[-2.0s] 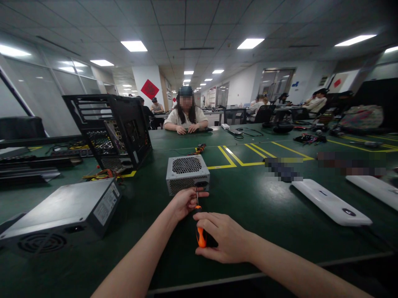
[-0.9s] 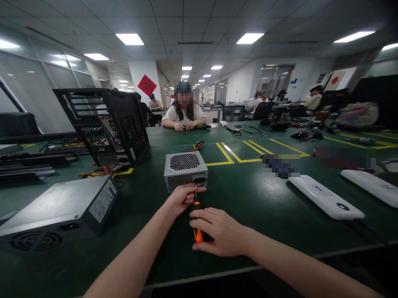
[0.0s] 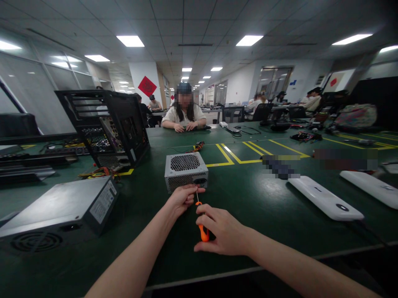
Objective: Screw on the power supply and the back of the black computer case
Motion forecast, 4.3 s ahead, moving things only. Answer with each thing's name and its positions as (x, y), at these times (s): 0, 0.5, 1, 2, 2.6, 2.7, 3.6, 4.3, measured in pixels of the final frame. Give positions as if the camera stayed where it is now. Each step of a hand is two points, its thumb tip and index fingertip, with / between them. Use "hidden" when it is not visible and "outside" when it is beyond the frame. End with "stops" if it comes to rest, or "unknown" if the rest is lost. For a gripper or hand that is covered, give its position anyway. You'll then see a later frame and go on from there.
orange and black screwdriver: (201, 219) (201, 218) (200, 218) (200, 218) (200, 219) (200, 219) (201, 219) (209, 214)
left hand: (198, 189)/(199, 187) (197, 187)/(202, 185) (196, 192)/(202, 187) (194, 192)/(199, 185) (196, 187)/(200, 186) (196, 187)/(199, 186) (199, 187)/(200, 188) (186, 181)/(191, 172)
right hand: (198, 252)/(197, 226) (198, 247)/(198, 226) (198, 246)/(195, 227) (199, 249)/(192, 224) (199, 251)/(195, 221) (200, 248)/(192, 222) (199, 245)/(197, 225) (207, 217)/(208, 215)

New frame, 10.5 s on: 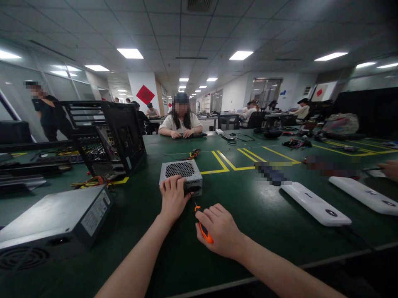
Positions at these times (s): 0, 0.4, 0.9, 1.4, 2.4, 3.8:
right hand: (199, 226)/(196, 219) (197, 229)/(197, 219) (197, 229)/(195, 220) (197, 229)/(195, 219) (200, 229)/(198, 224) (199, 231)/(190, 227)

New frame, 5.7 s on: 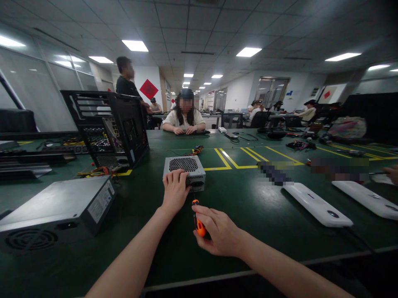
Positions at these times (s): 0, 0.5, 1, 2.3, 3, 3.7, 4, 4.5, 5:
left hand: (188, 186)/(189, 174) (188, 186)/(189, 174) (190, 187)/(189, 174) (190, 185)/(192, 186) (199, 192)/(196, 204) (200, 193)/(195, 202) stops
right hand: (197, 233)/(194, 217) (197, 231)/(196, 218) (196, 229)/(198, 223) (195, 243)/(186, 223) (194, 247)/(187, 225) (196, 243)/(186, 227) (191, 246)/(192, 225) (191, 248)/(191, 228) (191, 253)/(191, 230)

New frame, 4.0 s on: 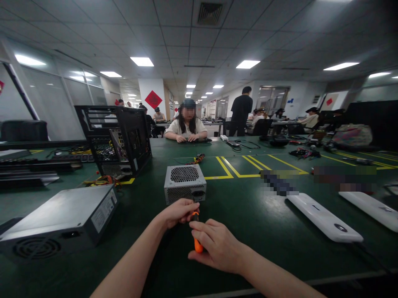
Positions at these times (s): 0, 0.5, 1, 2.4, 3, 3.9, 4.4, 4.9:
orange and black screwdriver: (197, 229) (196, 232) (194, 234) (205, 225) (204, 226) stops
left hand: (200, 203)/(198, 212) (199, 202)/(199, 210) (199, 203)/(196, 211) (200, 201)/(201, 203) (202, 199)/(198, 207) (198, 201)/(202, 203) (200, 199)/(200, 206) (200, 199)/(200, 209)
right hand: (191, 259)/(192, 237) (190, 262)/(191, 240) (190, 267)/(191, 243) (203, 234)/(204, 232) (199, 234)/(200, 229) (202, 235)/(196, 229) (197, 234)/(197, 225) (200, 235)/(199, 232)

